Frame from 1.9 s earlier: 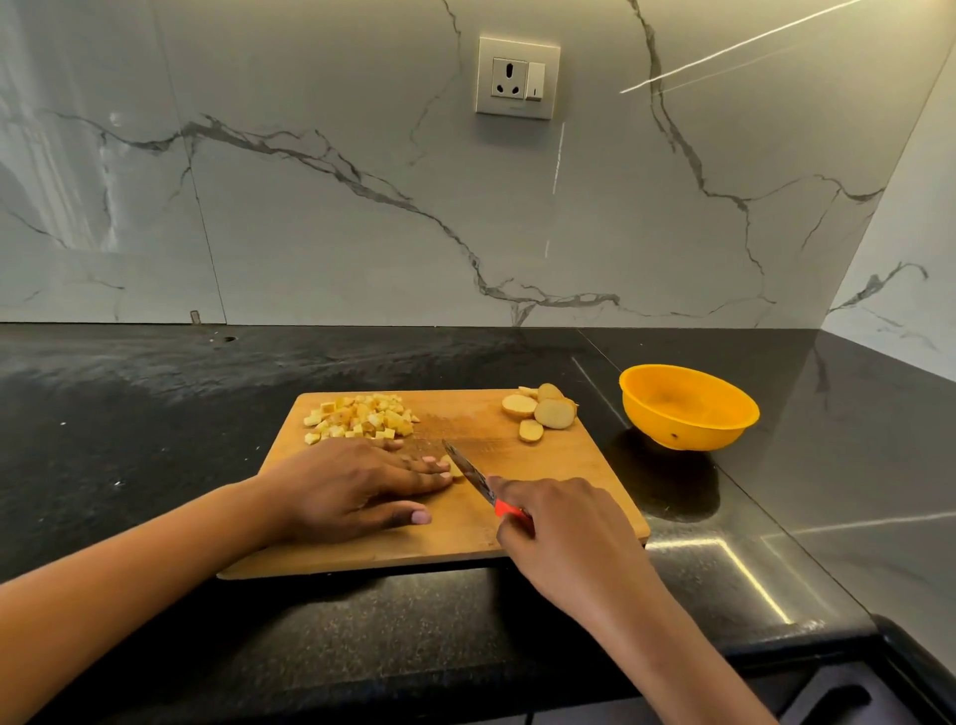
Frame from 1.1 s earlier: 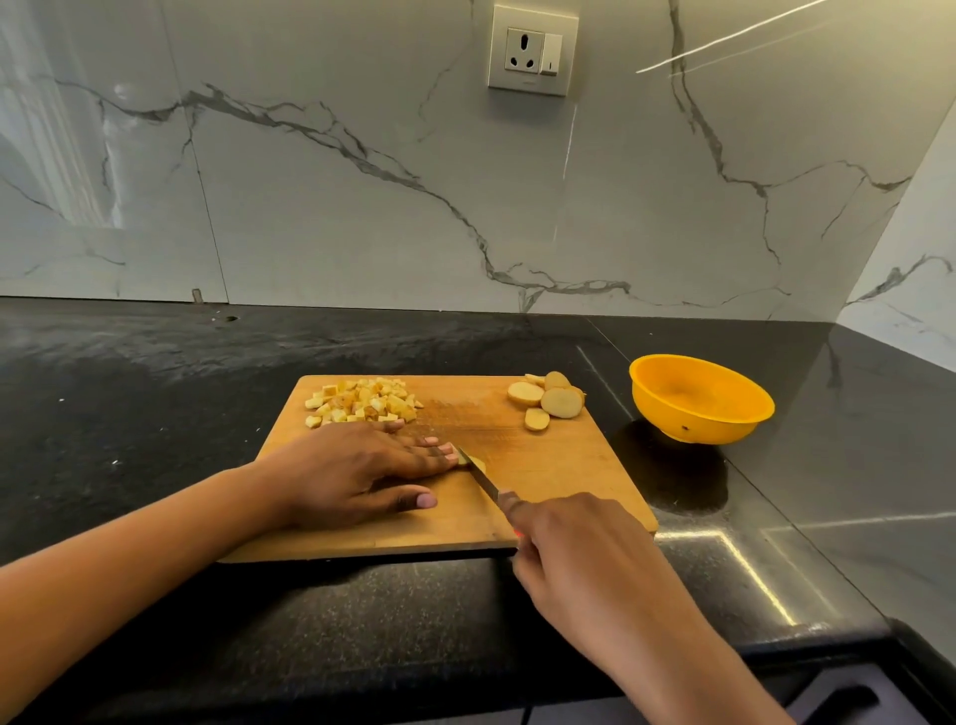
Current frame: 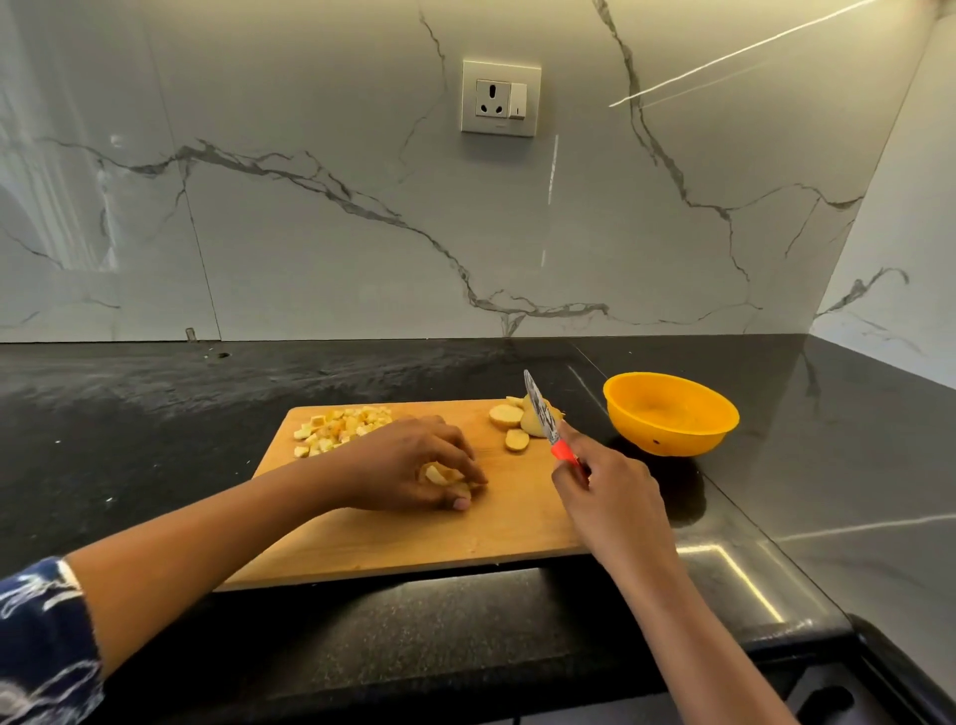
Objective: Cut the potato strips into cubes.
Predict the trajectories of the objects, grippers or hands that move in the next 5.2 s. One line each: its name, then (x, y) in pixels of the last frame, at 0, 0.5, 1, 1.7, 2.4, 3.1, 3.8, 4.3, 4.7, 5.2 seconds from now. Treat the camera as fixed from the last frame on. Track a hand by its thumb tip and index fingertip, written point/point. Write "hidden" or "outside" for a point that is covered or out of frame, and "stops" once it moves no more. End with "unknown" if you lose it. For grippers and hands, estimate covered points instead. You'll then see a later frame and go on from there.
red-handled knife: (554, 437) (553, 447) (552, 450) (491, 488) (460, 485) (461, 486) (451, 482) (457, 489) (442, 480) (523, 429)
bunch of potato strips: (447, 480) (445, 469) (440, 475) (436, 456) stops
left hand: (472, 498)/(491, 478) (458, 479)/(470, 476) (437, 478)/(458, 471) (427, 484)/(443, 444) (416, 493)/(446, 443) (416, 492)/(446, 442) (409, 489)/(442, 453) (404, 493)/(436, 453) (407, 494)/(435, 454) (435, 469)/(445, 436)
right hand: (553, 449)/(552, 403) (551, 457)/(554, 406) (550, 459)/(555, 407) (483, 489)/(474, 436) (448, 486)/(444, 434) (454, 503)/(446, 445) (439, 483)/(435, 447) (446, 493)/(439, 435) (434, 491)/(427, 452) (516, 433)/(509, 384)

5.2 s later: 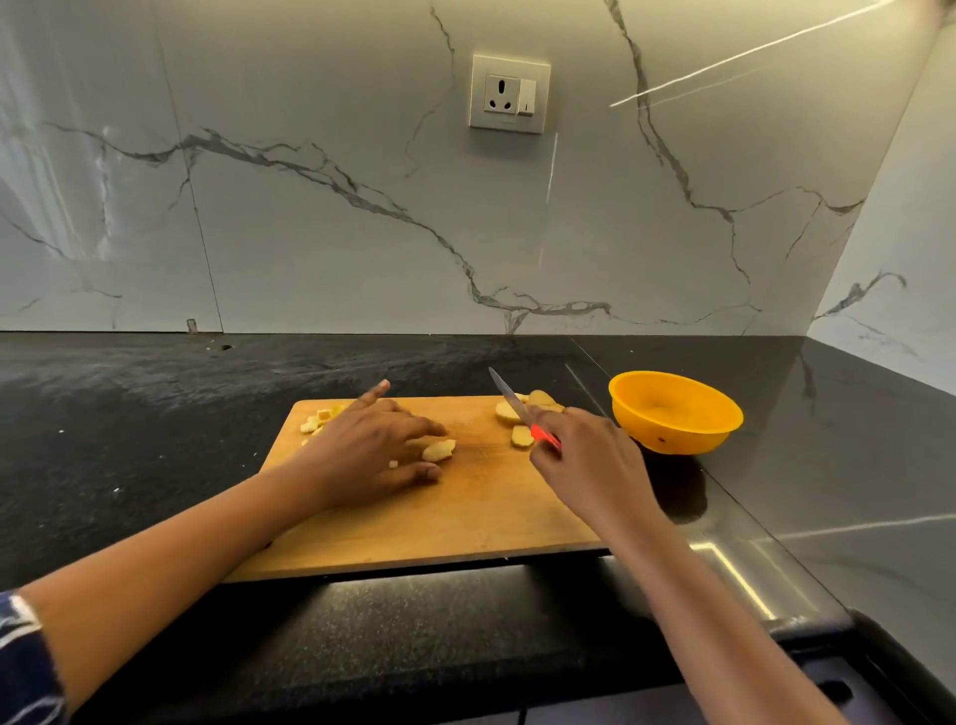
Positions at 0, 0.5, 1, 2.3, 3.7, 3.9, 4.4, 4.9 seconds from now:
red-handled knife: (532, 425) (526, 427) (527, 427) (568, 410) (508, 467) (494, 485) (478, 483) (502, 516)
bunch of potato strips: (439, 450) (387, 414) hidden hidden hidden hidden hidden hidden
small potato slice: (521, 437) (521, 437) (521, 437) (522, 432) (449, 462) stops
left hand: (446, 463)/(453, 431) (401, 409)/(405, 404) (410, 418)/(415, 409) (537, 425)/(501, 419) (426, 503)/(460, 459) (422, 499)/(456, 460) stops
right hand: (526, 428)/(519, 380) (517, 429)/(516, 380) (521, 430)/(522, 382) (564, 411)/(574, 371) (506, 470)/(500, 427) (489, 484)/(483, 430) (474, 487)/(463, 434) (498, 514)/(484, 457)

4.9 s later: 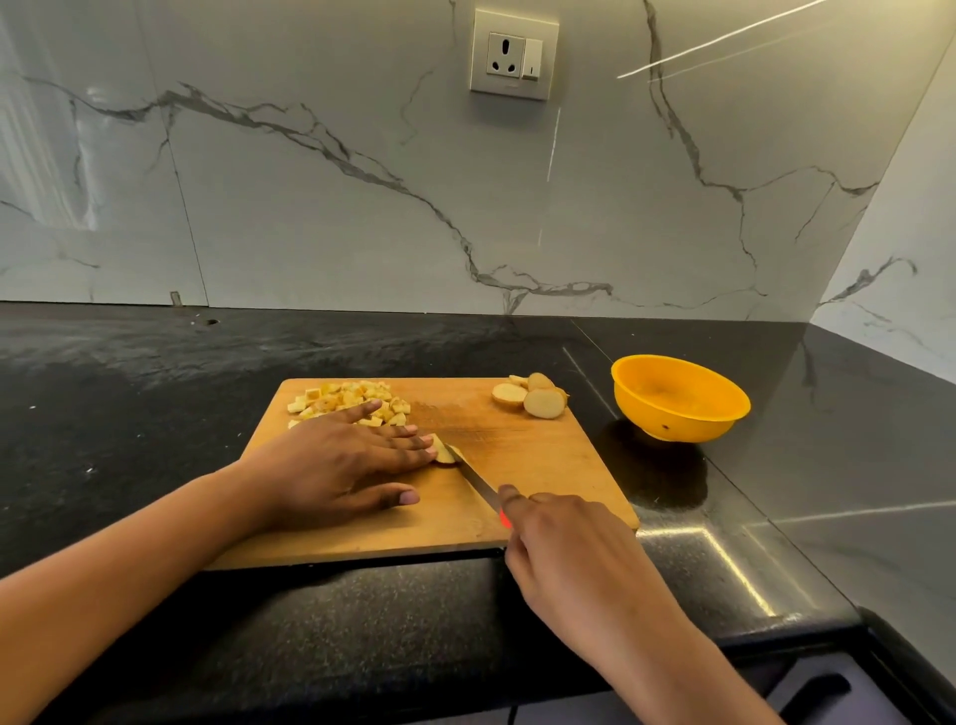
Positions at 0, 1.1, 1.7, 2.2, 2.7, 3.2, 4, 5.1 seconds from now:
red-handled knife: (497, 505) (472, 482) (490, 513) (519, 398) (530, 409) (537, 408) (521, 419) (529, 421)
small potato slice: (445, 451) (444, 449) (445, 451) (444, 452) (447, 450) (442, 449) (432, 425) (443, 431)
left hand: (411, 490)/(446, 442) (408, 487)/(440, 448) (409, 488)/(441, 449) (433, 459)/(455, 417) (455, 474)/(476, 447) (429, 447)/(461, 439) (437, 434)/(432, 396) (451, 440)/(448, 416)
right hand: (494, 503)/(480, 443) (461, 483)/(451, 424) (486, 516)/(469, 455) (521, 397)/(521, 360) (528, 409)/(533, 373) (534, 407)/(541, 368) (522, 417)/(520, 380) (523, 419)/(525, 385)

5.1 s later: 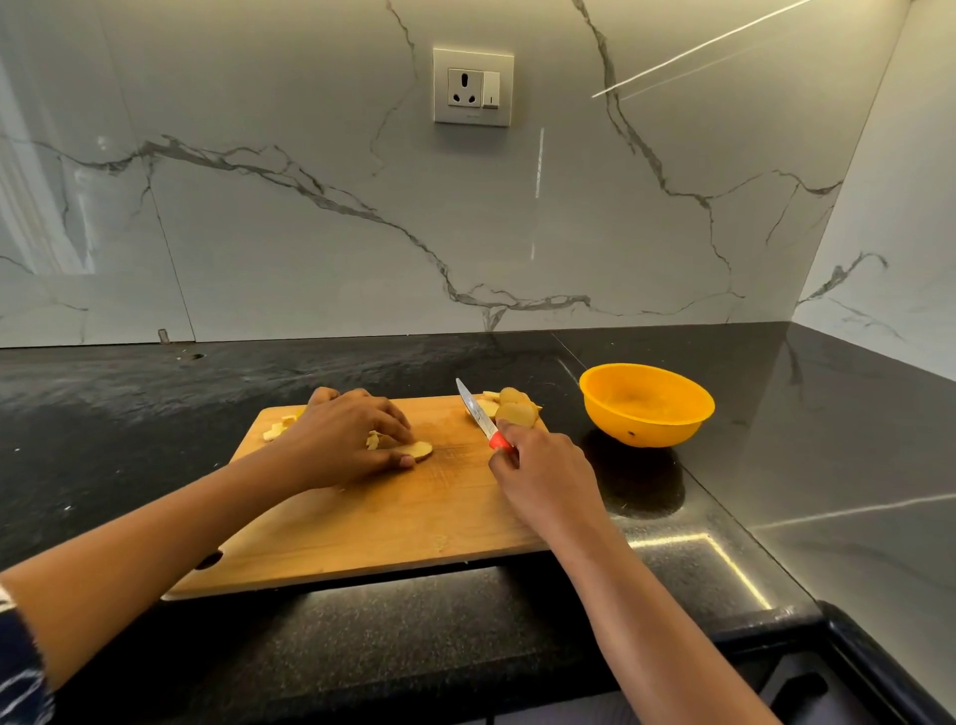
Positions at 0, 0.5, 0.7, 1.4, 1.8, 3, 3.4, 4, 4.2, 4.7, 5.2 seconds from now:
red-handled knife: (494, 435) (476, 473) (468, 479) (451, 476) (465, 473) (450, 485) (434, 480) (450, 489) (465, 475) (456, 470) (490, 459)
left hand: (421, 458)/(421, 435) (415, 470)/(431, 440) (401, 477)/(431, 435) (395, 481)/(433, 437) (396, 482)/(425, 431) (379, 479)/(415, 428) (378, 487)/(415, 437) (373, 480)/(413, 442) (371, 462)/(401, 422) (388, 476)/(422, 419) (415, 452)/(431, 425)
right hand: (487, 434)/(491, 400) (471, 472)/(464, 424) (457, 476)/(452, 425) (442, 491)/(434, 450) (454, 463)/(440, 416) (434, 480)/(425, 432) (417, 476)/(414, 441) (441, 486)/(423, 433) (456, 467)/(431, 418) (463, 477)/(432, 426) (485, 464)/(469, 417)

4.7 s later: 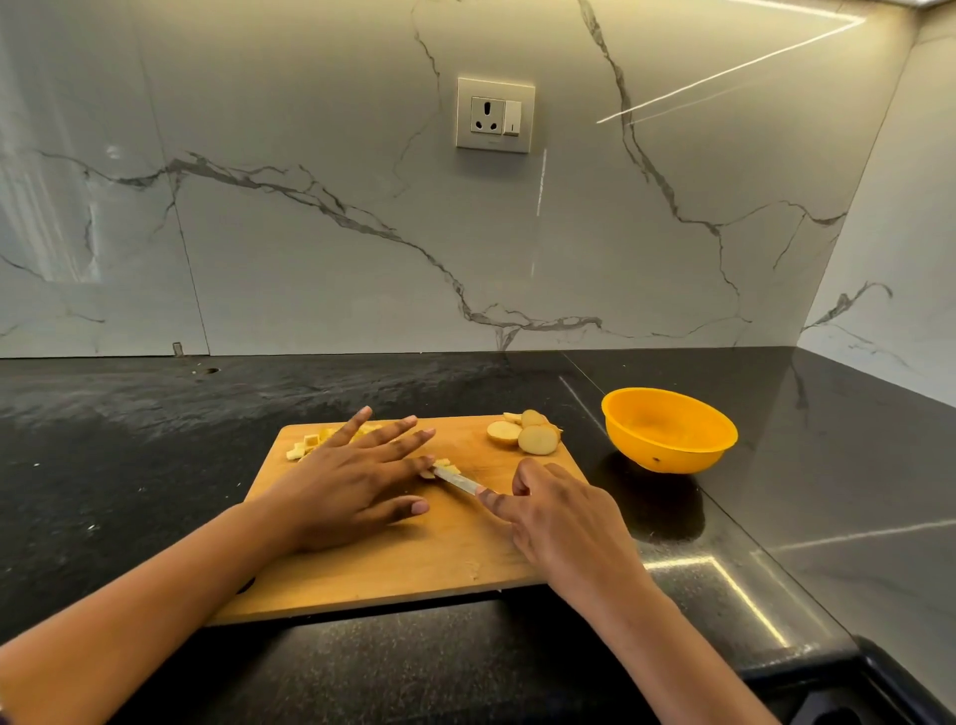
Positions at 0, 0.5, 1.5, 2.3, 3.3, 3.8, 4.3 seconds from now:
red-handled knife: (487, 495) (519, 484) (523, 478) (555, 436) (541, 462) (516, 484) (502, 513)
small potato slice: (439, 468) (441, 470) (392, 442) hidden hidden hidden hidden
thick round potato slice: (503, 433) (503, 433) (503, 433) (503, 430) (456, 496) stops
left hand: (422, 501)/(450, 442) (448, 477)/(456, 447) (422, 439)/(415, 429) (512, 440)/(506, 399) (446, 506)/(468, 460) (456, 503)/(456, 489) (433, 538)/(458, 484)
right hand: (494, 502)/(463, 450) (514, 489)/(498, 440) (524, 488)/(515, 437) (553, 446)/(558, 404) (540, 467)/(545, 426) (514, 482)/(511, 450) (495, 508)/(484, 462)

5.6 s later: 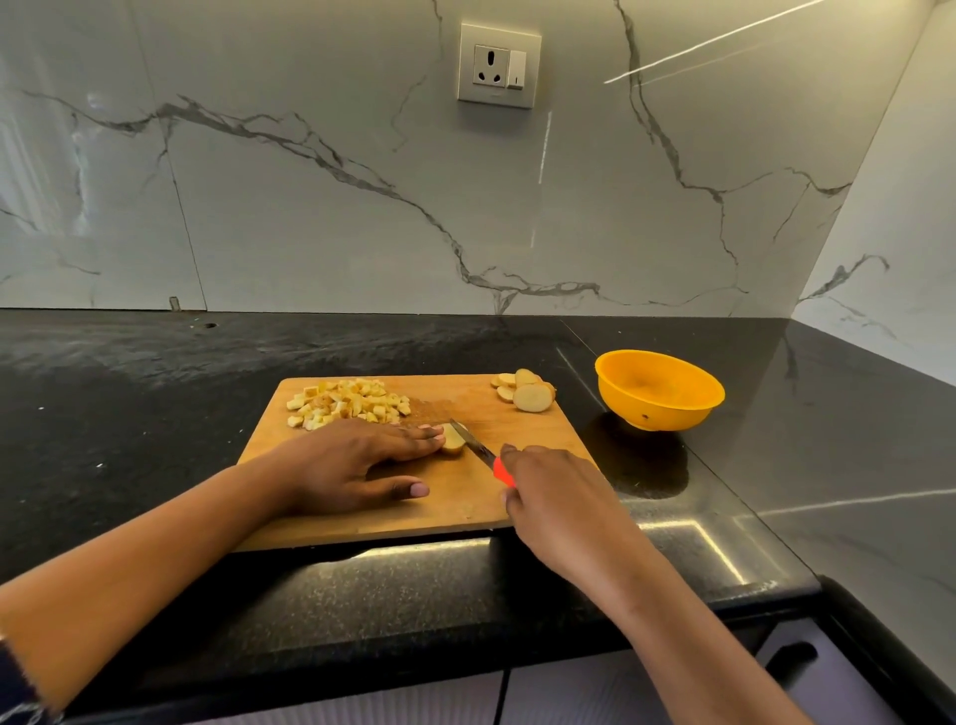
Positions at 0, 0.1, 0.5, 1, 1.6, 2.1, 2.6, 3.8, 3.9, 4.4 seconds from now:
red-handled knife: (496, 463) (495, 459) (494, 442) (488, 461) (505, 488) (489, 464) (473, 462) (524, 367) (526, 356) (521, 371)
left hand: (428, 483)/(455, 431) (427, 483)/(455, 429) (428, 485)/(454, 429) (427, 487)/(454, 433) (427, 486)/(454, 431) (421, 477)/(452, 433) (421, 484)/(452, 433) (454, 466)/(454, 402) (477, 481)/(467, 400) (480, 461)/(470, 391)
right hand: (497, 472)/(488, 435) (491, 468)/(492, 451) (487, 450)/(498, 456) (486, 473)/(498, 480) (511, 496)/(519, 513) (483, 468)/(499, 488) (480, 488)/(482, 486) (520, 367)/(516, 406) (524, 358)/(514, 390) (521, 371)/(515, 400)

